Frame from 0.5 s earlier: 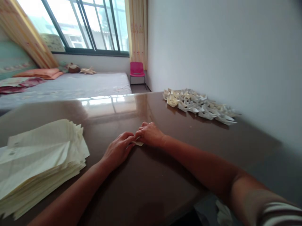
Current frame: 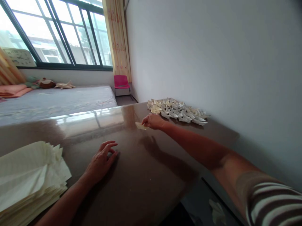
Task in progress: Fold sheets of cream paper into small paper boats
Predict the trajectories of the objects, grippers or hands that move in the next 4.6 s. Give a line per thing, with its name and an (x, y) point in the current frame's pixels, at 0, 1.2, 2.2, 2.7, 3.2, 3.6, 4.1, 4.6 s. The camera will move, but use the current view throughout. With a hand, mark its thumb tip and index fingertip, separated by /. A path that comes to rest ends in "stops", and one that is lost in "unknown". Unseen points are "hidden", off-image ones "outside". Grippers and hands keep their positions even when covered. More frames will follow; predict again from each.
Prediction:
small cream paper boat: (141, 126) (170, 107) stops
cream lined paper sheet: (21, 173) (21, 173) (21, 173) outside outside outside outside outside
left hand: (117, 152)/(117, 146) (119, 154)/(121, 153) (52, 172)/(37, 160) (30, 193)/(27, 192) (4, 223)/(25, 192) outside/(26, 192) outside/(19, 196) outside/(19, 198)
right hand: (146, 125)/(143, 125) (169, 105)/(171, 105) (135, 145)/(130, 141) stops

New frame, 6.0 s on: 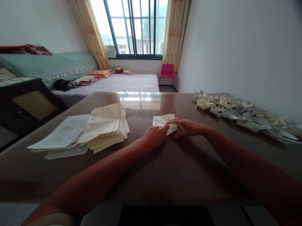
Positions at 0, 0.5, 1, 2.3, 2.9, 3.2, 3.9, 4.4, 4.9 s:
left hand: (168, 131)/(167, 131) (152, 131)/(161, 128) (158, 124)/(157, 119) (164, 130)/(167, 128) (164, 133)/(167, 127) (160, 129)/(161, 126) (158, 125)/(161, 123) (157, 128)/(160, 129) (159, 130)/(158, 120)
right hand: (177, 137)/(168, 124) (177, 130)/(171, 131) (175, 122)/(176, 128) (173, 122)/(172, 122) (171, 132)/(169, 130) (171, 129)/(173, 129) (170, 126)/(169, 126) (172, 130)/(167, 130) (171, 124)/(175, 128)

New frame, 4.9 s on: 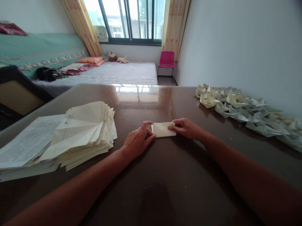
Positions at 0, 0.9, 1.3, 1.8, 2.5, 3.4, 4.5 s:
left hand: (154, 136)/(153, 123) (155, 137)/(157, 133) (154, 137)/(155, 136) (162, 144)/(162, 134) (158, 141)/(157, 140) (156, 141)/(156, 140) (157, 142)/(155, 139)
right hand: (169, 129)/(174, 133) (167, 125)/(173, 129) (167, 126)/(172, 129) (166, 126)/(171, 128) (167, 125)/(170, 127) (171, 143)/(164, 134) (173, 141)/(169, 136)

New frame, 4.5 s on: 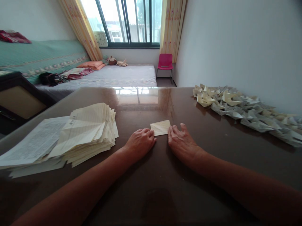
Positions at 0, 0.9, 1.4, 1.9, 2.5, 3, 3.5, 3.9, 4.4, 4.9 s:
left hand: (156, 140)/(154, 137) (155, 133)/(155, 118) (157, 136)/(162, 128) (155, 137)/(161, 134) (157, 143)/(163, 140) (157, 142)/(160, 142) (157, 143)/(159, 142) (156, 141)/(161, 137) (158, 143)/(164, 139) (157, 143)/(164, 139)
right hand: (171, 138)/(168, 134) (166, 129)/(167, 129) (163, 130)/(159, 121) (170, 130)/(168, 133) (172, 136)/(167, 136) (166, 128)/(169, 130) stops

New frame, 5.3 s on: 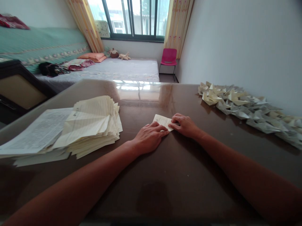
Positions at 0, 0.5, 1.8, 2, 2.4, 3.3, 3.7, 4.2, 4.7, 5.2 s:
cream lined paper sheet: (163, 123) (162, 123) (163, 124) (165, 130) (165, 132) (165, 131) (165, 131) stops
left hand: (162, 137)/(170, 133) (162, 137)/(171, 134) (156, 130)/(159, 128) (159, 138)/(158, 138) (164, 141)/(162, 143) (163, 134)/(157, 136) (163, 133)/(157, 135) (164, 134)/(160, 132) (165, 146)/(171, 139) (166, 147)/(174, 140)
right hand: (170, 125)/(173, 126) (169, 126)/(171, 121) (171, 127)/(168, 128) (171, 127)/(168, 130) (176, 140)/(171, 141) (168, 137)/(172, 139) (167, 137)/(172, 138) (169, 138)/(172, 136) (172, 136)/(173, 137) (170, 134)/(172, 133)

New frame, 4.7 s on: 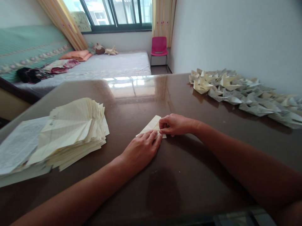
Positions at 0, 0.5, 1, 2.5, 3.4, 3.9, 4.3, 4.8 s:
cream lined paper sheet: (153, 127) (153, 126) (151, 126) (152, 127) (155, 127) (152, 136) (155, 134) (155, 129)
left hand: (155, 145)/(162, 136) (156, 146)/(165, 136) (155, 146)/(163, 137) (153, 145)/(159, 136) (154, 139)/(154, 137) (153, 128)/(157, 120) (147, 144)/(153, 130) (151, 139)/(151, 129)
right hand: (162, 133)/(164, 133) (160, 130)/(162, 129) (157, 132)/(156, 132) (158, 132)/(156, 130) (159, 141)/(156, 132) (160, 132)/(156, 132) (160, 125)/(160, 126) (159, 144)/(157, 129)

